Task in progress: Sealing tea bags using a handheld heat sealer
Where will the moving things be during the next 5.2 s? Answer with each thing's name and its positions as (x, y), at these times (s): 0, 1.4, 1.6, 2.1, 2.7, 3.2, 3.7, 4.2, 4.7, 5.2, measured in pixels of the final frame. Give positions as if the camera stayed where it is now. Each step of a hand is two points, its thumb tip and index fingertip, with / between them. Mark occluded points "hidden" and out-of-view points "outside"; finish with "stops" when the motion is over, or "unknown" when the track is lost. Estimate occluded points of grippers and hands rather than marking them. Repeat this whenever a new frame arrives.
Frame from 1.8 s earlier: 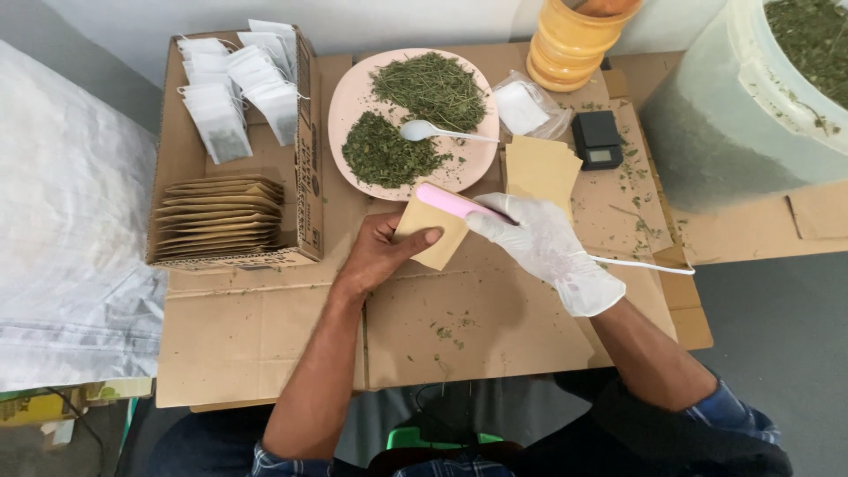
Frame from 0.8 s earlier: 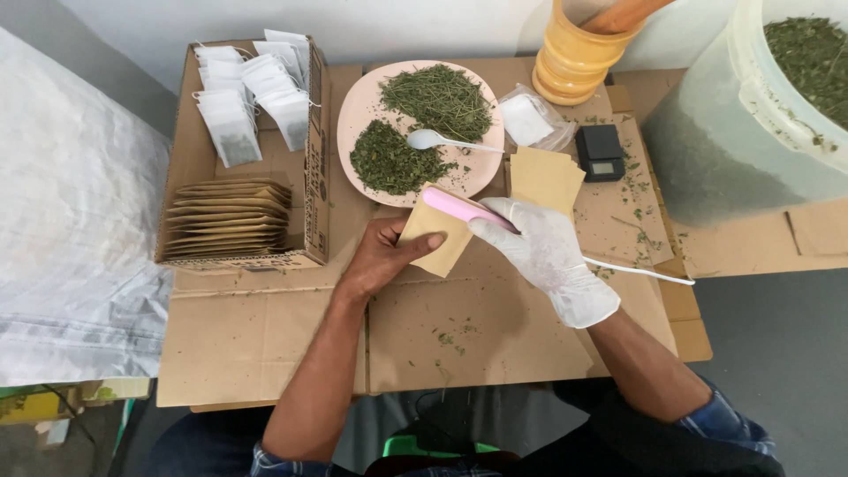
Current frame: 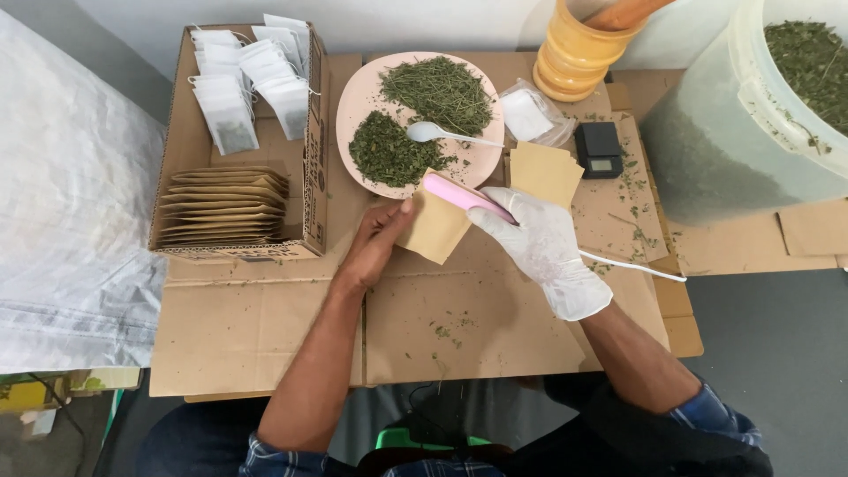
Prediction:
left hand: (415, 200)/(423, 230) (404, 202)/(425, 220) (409, 195)/(436, 213) (396, 200)/(422, 215) (397, 198)/(422, 215) (409, 192)/(434, 215) (403, 198)/(425, 220) (393, 198)/(420, 210) (400, 199)/(425, 213) (413, 200)/(435, 198)

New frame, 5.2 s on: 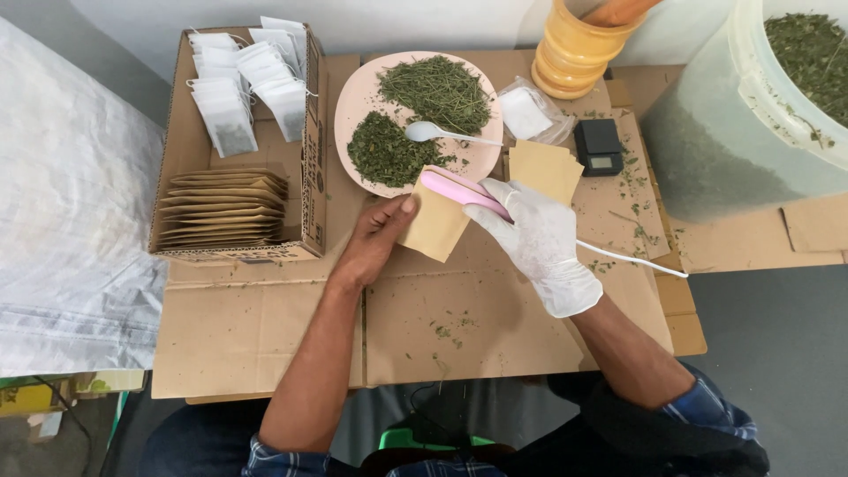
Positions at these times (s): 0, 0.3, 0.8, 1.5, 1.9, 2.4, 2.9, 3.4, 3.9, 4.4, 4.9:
pink handheld heat sealer: (469, 195) (469, 195) (470, 195) (473, 195) (521, 219) (502, 276) (496, 272) stops
kraft paper pouch: (436, 217) (436, 216) (437, 215) (438, 212) (410, 185) (398, 183) (403, 184) (404, 188) (416, 191) (414, 199) (199, 145)
left hand: (412, 200)/(434, 197) (409, 206)/(428, 202) (409, 205)/(429, 207) (412, 197)/(436, 203) (371, 179)/(392, 175) (357, 183)/(374, 171) (366, 183)/(381, 172) (367, 187)/(384, 176) (381, 189)/(399, 179) (376, 200)/(397, 189) (166, 156)/(204, 175)
right hand: (470, 211)/(482, 185) (470, 212)/(482, 187) (471, 212)/(483, 186) (471, 213)/(485, 180) (511, 243)/(529, 199) (492, 297)/(498, 251) (484, 295)/(492, 251) (472, 215)/(472, 199) (430, 201)/(434, 194) (439, 201)/(442, 197) (495, 202)/(483, 199)

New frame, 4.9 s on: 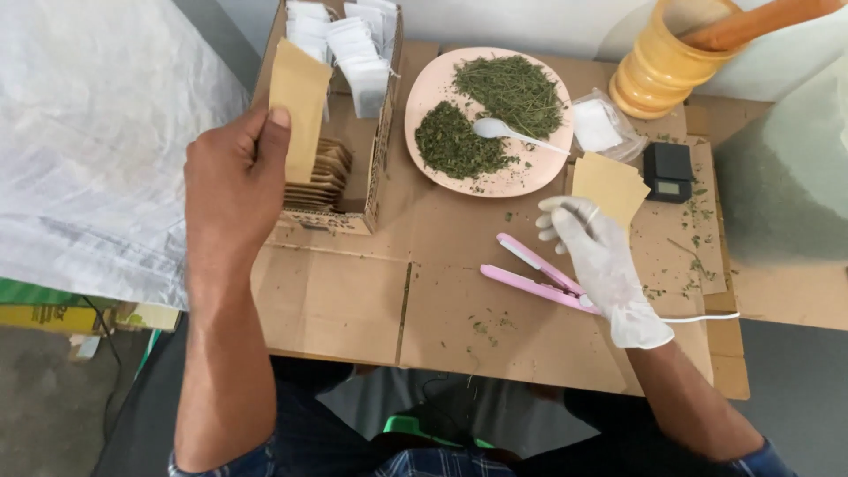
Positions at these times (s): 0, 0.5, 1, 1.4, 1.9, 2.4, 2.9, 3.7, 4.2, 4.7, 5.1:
kraft paper pouch: (298, 110) (348, 124) (367, 132) (374, 147) hidden hidden hidden hidden hidden hidden hidden
left hand: (270, 115)/(296, 138) (339, 133)/(330, 104) (360, 149)/(354, 120) (374, 159)/(367, 137) (379, 171)/(367, 157) (394, 183)/(373, 151) (430, 177)/(433, 129) (481, 206)/(483, 205) (468, 197)/(475, 200) stops
right hand: (559, 212)/(545, 206) (561, 219)/(548, 213) (563, 225)/(548, 217) (557, 230)/(543, 222) (556, 229)/(542, 221) (551, 231)/(539, 223) (580, 212)/(570, 202) (554, 229)/(578, 188) (567, 233)/(598, 188) (556, 210)/(594, 151) (551, 217)/(591, 154)

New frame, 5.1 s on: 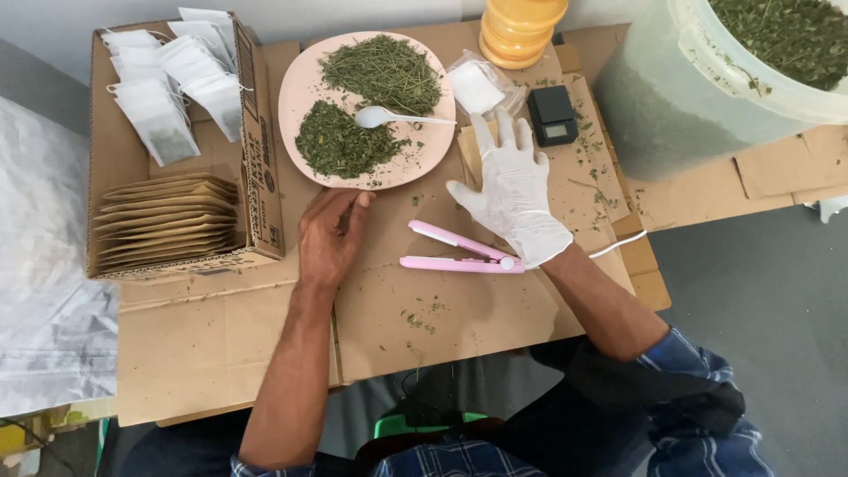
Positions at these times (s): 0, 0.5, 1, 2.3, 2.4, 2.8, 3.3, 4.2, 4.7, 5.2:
left hand: (362, 193)/(372, 195) (368, 199)/(372, 195) (362, 194)/(373, 196) (360, 194)/(373, 194) (360, 195)/(373, 195) (358, 193)/(374, 193) (357, 206)/(363, 202) (230, 109)/(207, 119) (220, 110)/(201, 123) (196, 110)/(189, 108)
right hand: (456, 190)/(476, 118) (457, 149)/(492, 84) (459, 147)/(478, 117) (541, 144)/(527, 138) (551, 155)/(539, 149) (555, 188)/(543, 177) stops

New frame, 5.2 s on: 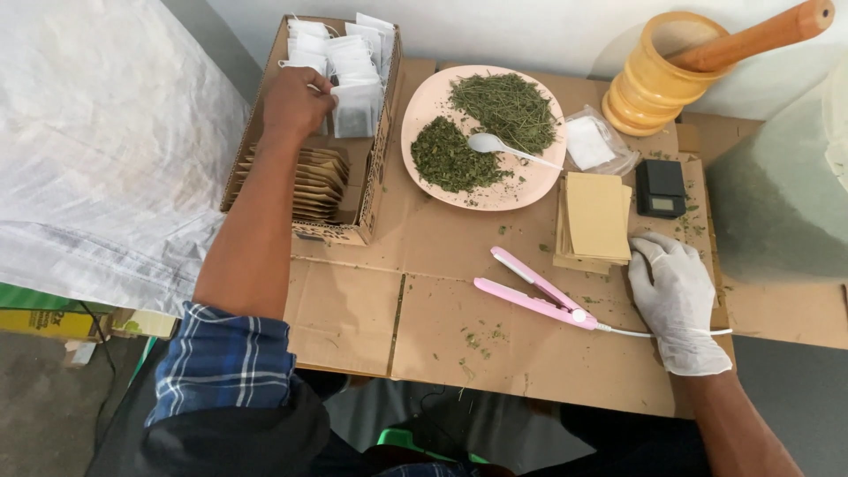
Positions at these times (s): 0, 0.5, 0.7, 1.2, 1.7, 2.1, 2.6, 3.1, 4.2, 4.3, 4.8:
pink handheld heat sealer: (537, 293) (537, 293) (537, 293) (537, 293) (537, 293) (537, 293) (537, 293) (537, 293) (537, 293) (535, 294) (584, 268)
white filled tea bag: (354, 110) (337, 88) (347, 71) (490, 182) (538, 243) (538, 257) (530, 269) (566, 258) (495, 240) (499, 242) (502, 247)
left hand: (335, 99)/(331, 96) (315, 72)/(317, 79) (317, 56)/(318, 61) (452, 175)/(455, 172) (541, 245)/(535, 241) (527, 242)/(490, 166) (518, 254)/(518, 249) (508, 275)/(492, 249) (471, 253)/(447, 163) (474, 253)/(453, 165) (473, 258)/(457, 173)
right hand: (637, 258)/(631, 240) (636, 258)/(631, 240) (641, 255)/(633, 240) (518, 262)/(562, 185) (518, 257)/(531, 221) (533, 255)/(533, 238) (539, 253)/(536, 237) (582, 234)/(578, 229) (517, 327)/(540, 273) (515, 322)/(542, 270) (572, 292)/(587, 247)

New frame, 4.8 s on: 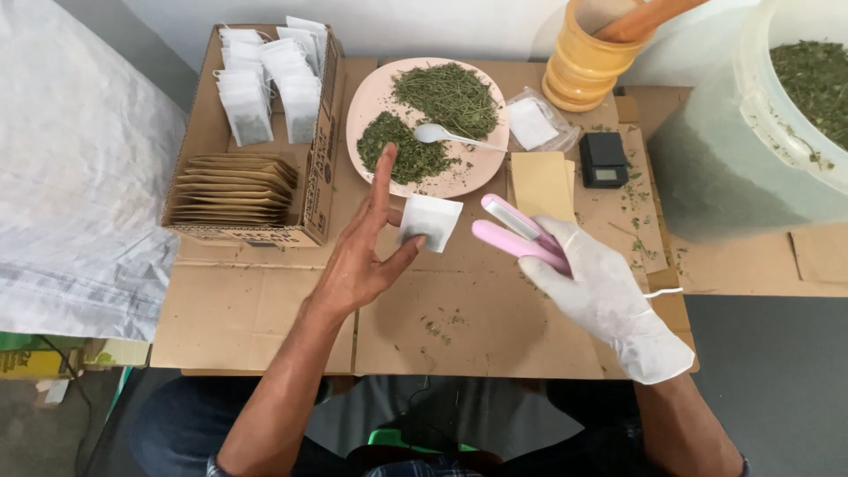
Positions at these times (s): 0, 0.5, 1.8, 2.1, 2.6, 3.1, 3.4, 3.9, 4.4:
pink handheld heat sealer: (530, 240) (518, 248) (512, 246) (511, 245) (510, 243) (508, 239) stops
white filled tea bag: (429, 223) (467, 244) (475, 249) (473, 248) (475, 245) (473, 242) stops
left hand: (418, 241)/(383, 157) (458, 260)/(452, 181) (467, 263)/(465, 186) (466, 260)/(465, 187) (465, 256)/(459, 181) (466, 254)/(452, 180) stops
right hand: (518, 264)/(532, 219) (501, 268)/(510, 227) (498, 260)/(502, 235) (496, 259)/(500, 235) (494, 257)/(500, 232) (490, 256)/(496, 233) stops

